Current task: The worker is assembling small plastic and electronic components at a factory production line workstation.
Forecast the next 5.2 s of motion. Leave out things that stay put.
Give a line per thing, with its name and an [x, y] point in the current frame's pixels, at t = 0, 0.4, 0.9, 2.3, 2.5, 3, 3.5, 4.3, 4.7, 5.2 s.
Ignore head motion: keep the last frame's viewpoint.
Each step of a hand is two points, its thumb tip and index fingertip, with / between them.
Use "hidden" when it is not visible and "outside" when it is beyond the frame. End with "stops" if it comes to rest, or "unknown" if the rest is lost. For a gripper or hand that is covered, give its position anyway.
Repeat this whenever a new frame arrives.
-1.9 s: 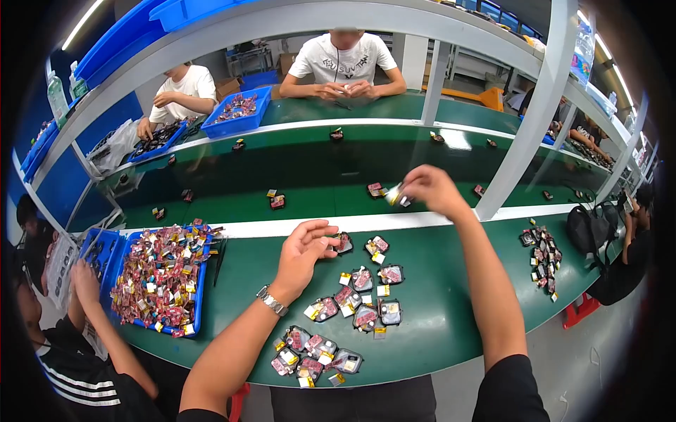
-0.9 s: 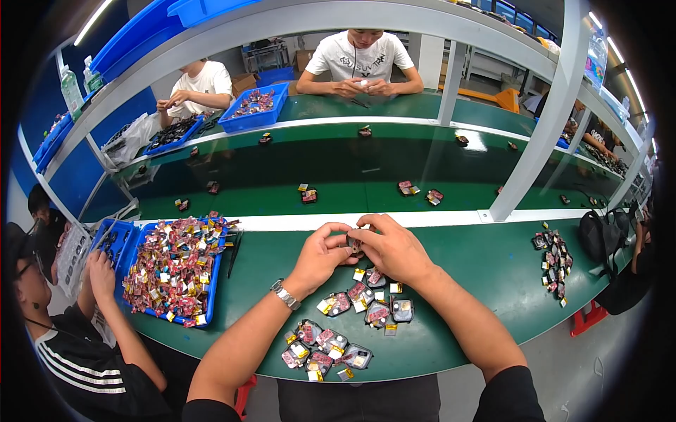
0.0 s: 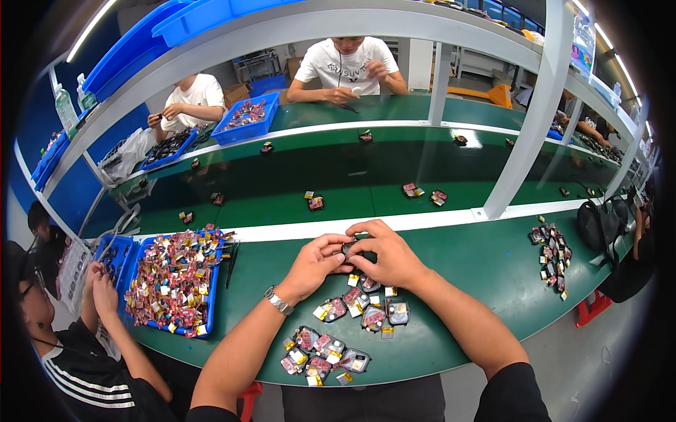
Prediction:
black casing with red circuit board: [350, 250] [352, 249] [352, 252] [351, 250] [351, 249] [352, 251] [347, 253] [424, 196] stops
black casing with red circuit board: [315, 203] [315, 203] [315, 203] [315, 203] [315, 203] [315, 203] [315, 203] [347, 218] [339, 251] [340, 250]
left hand: [343, 256]/[350, 240] [341, 254]/[349, 240] [341, 254]/[348, 241] [338, 251]/[344, 238] [340, 252]/[345, 239] [340, 251]/[344, 239] [340, 250]/[343, 241] [321, 232]/[326, 226] [335, 246]/[344, 235] [336, 248]/[344, 231]
right hand: [355, 262]/[352, 257] [353, 259]/[353, 256] [354, 260]/[353, 256] [351, 250]/[352, 245] [354, 249]/[354, 242] [351, 254]/[348, 244] [347, 250]/[349, 241] [365, 223]/[363, 196] [354, 258]/[345, 241] [357, 258]/[353, 247]

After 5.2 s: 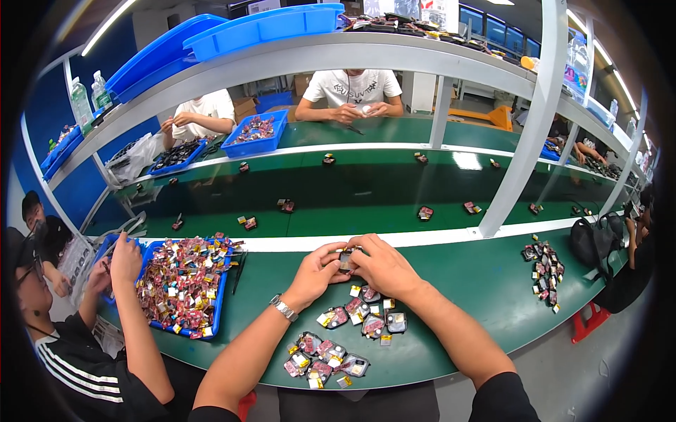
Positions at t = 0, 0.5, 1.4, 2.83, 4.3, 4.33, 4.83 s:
black casing with red circuit board: [346, 260] [347, 261] [352, 262] [349, 261] [403, 213] stops
black casing with red circuit board: [286, 206] [286, 206] [286, 206] [286, 206] [331, 266] [334, 267] [348, 259]

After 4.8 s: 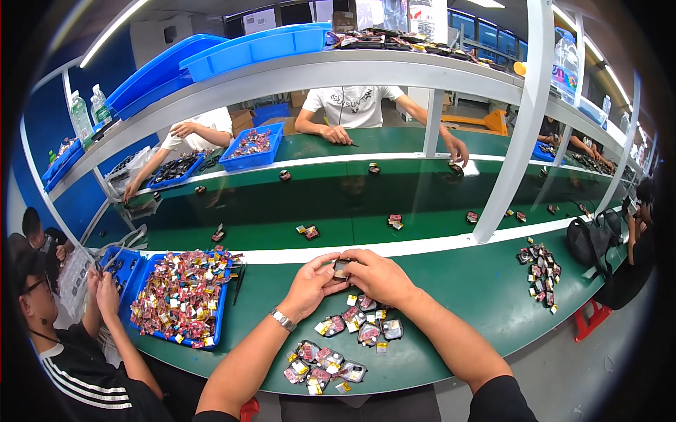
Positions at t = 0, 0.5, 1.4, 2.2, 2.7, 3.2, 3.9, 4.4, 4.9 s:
black casing with red circuit board: [341, 269] [346, 270] [350, 272] [355, 268] [352, 266] [351, 267] [354, 265] [347, 268] [342, 269]

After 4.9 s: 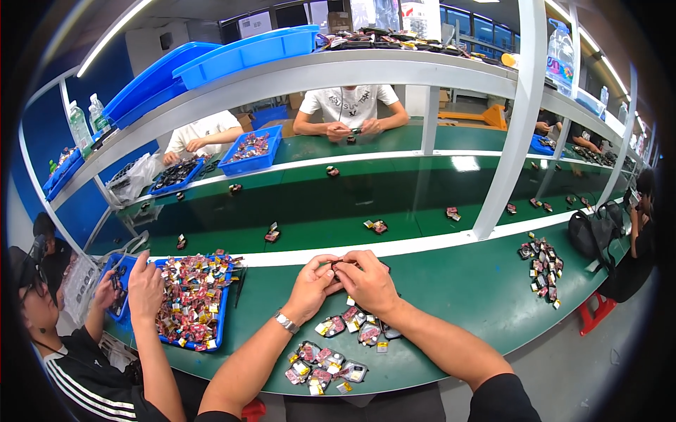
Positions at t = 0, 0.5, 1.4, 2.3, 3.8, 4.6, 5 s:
black casing with red circuit board: [337, 270] [331, 263] [422, 220] stops
black casing with red circuit board: [378, 227] [378, 227] [340, 273] [338, 274] [341, 273] [344, 272] [347, 271]
right hand: [341, 274]/[339, 267] [339, 261]/[336, 257] [368, 277]/[354, 247] [353, 283]/[352, 275] [346, 280]/[343, 275] stops

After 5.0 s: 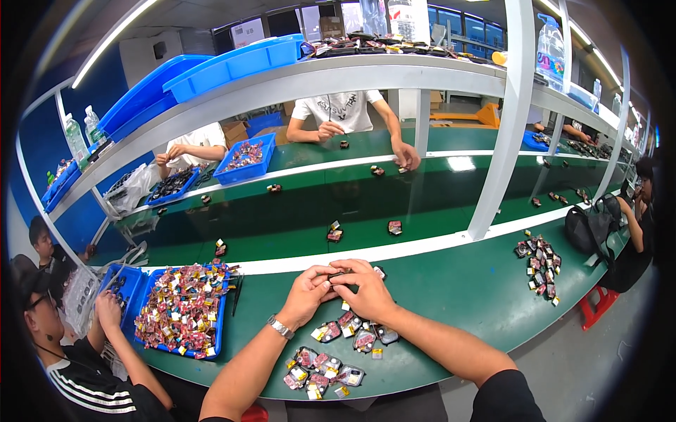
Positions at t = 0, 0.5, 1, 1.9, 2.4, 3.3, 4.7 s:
black casing with red circuit board: [336, 279] [335, 277] [331, 280] [318, 267] [372, 236] stops
black casing with red circuit board: [335, 234] [335, 234] [335, 234] [335, 234] [369, 222] [323, 278] [321, 282]
left hand: [330, 283]/[335, 272] [328, 281]/[333, 270] [329, 280]/[333, 268] [310, 269]/[306, 256] [317, 271]/[318, 261] [333, 274]/[341, 270] [337, 287]/[342, 272]
right hand: [339, 286]/[334, 280] [339, 288]/[334, 281] [340, 283]/[337, 277] [326, 257]/[331, 250] [359, 230]/[380, 219] [348, 283]/[343, 270] [347, 287]/[345, 282]

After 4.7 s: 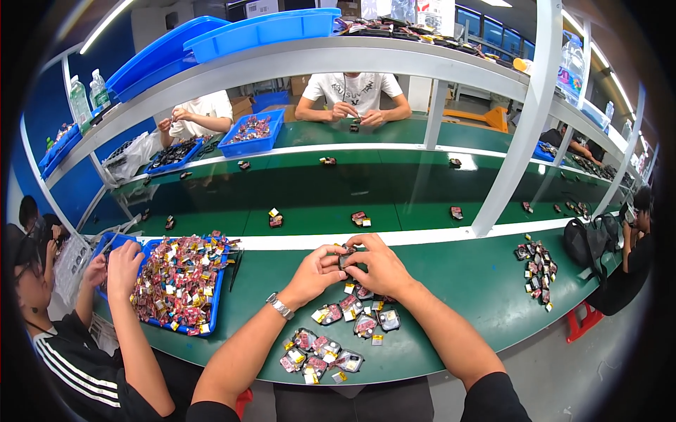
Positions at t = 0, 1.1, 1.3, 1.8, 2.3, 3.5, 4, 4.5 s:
black casing with red circuit board: [346, 260] [346, 260] [346, 258] [345, 258] [342, 257] [362, 215] [376, 213] [376, 213]
black casing with red circuit board: [276, 219] [276, 219] [276, 219] [276, 219] [276, 219] [276, 219] [310, 241] [341, 259]
left hand: [340, 269]/[346, 254] [335, 265]/[341, 252] [334, 264]/[338, 252] [333, 263]/[335, 251] [334, 262]/[338, 250] [311, 245]/[311, 234] [304, 237]/[306, 234] [334, 258]/[341, 248]
right hand: [351, 270]/[348, 265] [343, 271]/[342, 264] [340, 271]/[337, 262] [338, 271]/[335, 262] [345, 264]/[344, 257] [361, 207]/[367, 205] [338, 243]/[340, 224] [343, 263]/[343, 249]

